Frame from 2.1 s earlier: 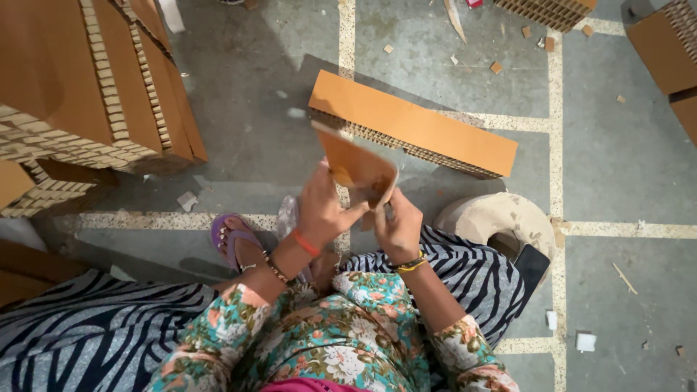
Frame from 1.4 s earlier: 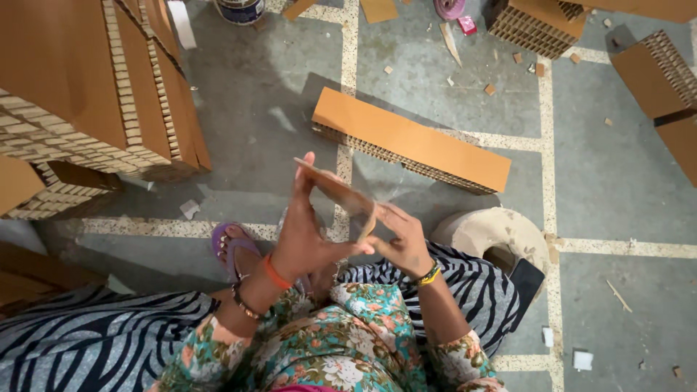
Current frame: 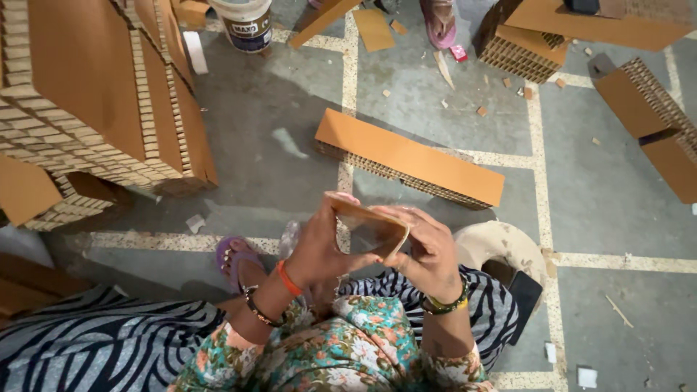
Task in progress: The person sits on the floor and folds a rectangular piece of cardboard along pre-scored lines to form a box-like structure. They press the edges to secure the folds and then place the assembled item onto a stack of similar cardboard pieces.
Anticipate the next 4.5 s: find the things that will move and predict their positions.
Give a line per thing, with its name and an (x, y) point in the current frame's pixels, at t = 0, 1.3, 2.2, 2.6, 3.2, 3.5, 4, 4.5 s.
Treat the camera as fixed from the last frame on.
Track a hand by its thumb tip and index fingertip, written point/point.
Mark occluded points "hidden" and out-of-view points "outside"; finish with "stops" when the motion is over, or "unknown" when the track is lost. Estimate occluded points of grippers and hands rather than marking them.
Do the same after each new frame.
folded brown cardboard sheet: (372, 225) (355, 220) (333, 209) (350, 202) (315, 182) (281, 188) (326, 227) (373, 266)
long honeycomb cardboard block: (409, 160) (409, 160) (409, 160) (409, 160) (409, 160) (409, 160) (389, 174) (361, 195)
left hand: (377, 256)/(351, 197) (366, 258)/(342, 194) (350, 244)/(313, 177) (365, 231)/(336, 189) (340, 218)/(305, 169) (319, 214)/(270, 179) (349, 239)/(308, 214) (368, 269)/(341, 235)
right hand: (383, 262)/(383, 210) (362, 251)/(368, 214) (352, 247)/(348, 227) (365, 236)/(363, 223) (345, 244)/(345, 225) (379, 207)/(372, 189) (378, 179)/(384, 156) (369, 223)/(363, 193)

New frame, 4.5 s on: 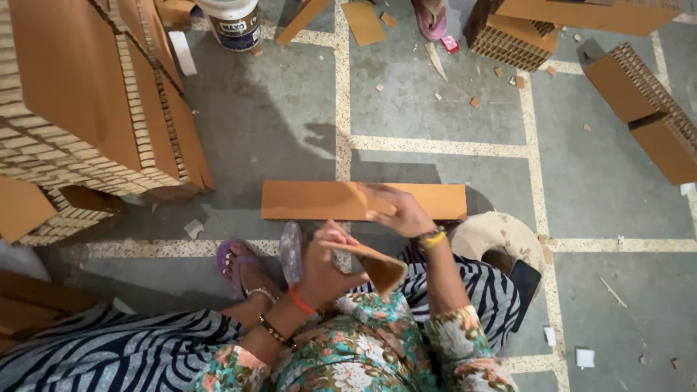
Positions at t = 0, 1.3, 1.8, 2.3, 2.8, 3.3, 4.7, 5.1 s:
folded brown cardboard sheet: (376, 265) (399, 200) (361, 204) (358, 216) (356, 223) (354, 225) (344, 211) (350, 209)
long honeycomb cardboard block: (363, 200) (363, 200) (363, 200) (363, 200) (363, 200) (368, 196) (351, 183) (355, 174)
left hand: (371, 268)/(343, 236) (348, 242)/(345, 219) (296, 219)/(306, 198) (312, 233)/(319, 211) (323, 235)/(326, 217) (332, 202)/(340, 180) (321, 219)/(316, 187) (324, 220)/(322, 169)
right hand: (369, 222)/(362, 192) (407, 212)/(401, 209) (376, 223)/(365, 215) (367, 230)/(364, 206) (365, 234)/(366, 214) (367, 235)/(365, 214) (351, 224)/(355, 205) (357, 223)/(366, 172)

